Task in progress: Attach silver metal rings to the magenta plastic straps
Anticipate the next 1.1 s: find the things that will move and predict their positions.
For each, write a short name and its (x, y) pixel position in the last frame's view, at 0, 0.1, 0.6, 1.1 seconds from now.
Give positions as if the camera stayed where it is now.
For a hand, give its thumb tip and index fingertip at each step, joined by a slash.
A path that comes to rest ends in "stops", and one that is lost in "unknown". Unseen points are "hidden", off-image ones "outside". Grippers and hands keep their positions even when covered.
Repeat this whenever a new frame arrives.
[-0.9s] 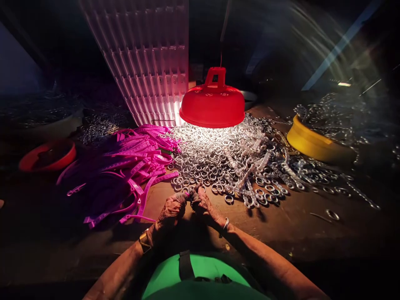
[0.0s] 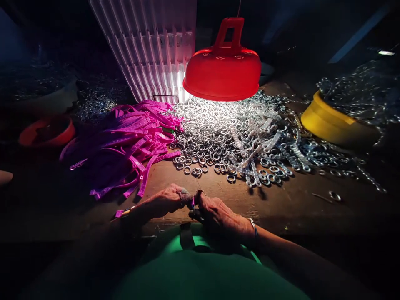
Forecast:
magenta plastic strap: (190, 203) (193, 210) (193, 210) (197, 220)
silver metal ring link: (196, 198) (198, 207) (199, 208) (201, 213)
left hand: (196, 197)/(189, 205) (201, 209)/(188, 219) (197, 205)/(188, 216) (201, 220)/(200, 235)
right hand: (196, 212)/(193, 204) (199, 220)/(196, 214) (203, 227)/(195, 214) (198, 233)/(199, 223)

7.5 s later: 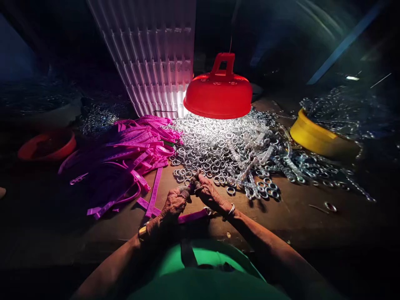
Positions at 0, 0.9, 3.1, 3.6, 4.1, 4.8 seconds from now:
magenta plastic strap: (164, 217) (156, 231) (163, 219) (156, 222) (147, 225) (159, 233)
silver metal ring link: (193, 185) (204, 224) (216, 221) stops
silver metal ring link: hidden hidden hidden (281, 175) (233, 172) (205, 188)
left hand: (191, 191)/(190, 191) (202, 232)/(198, 247) unknown
right hand: (193, 182)/(194, 185) (198, 242)/(198, 236) unknown

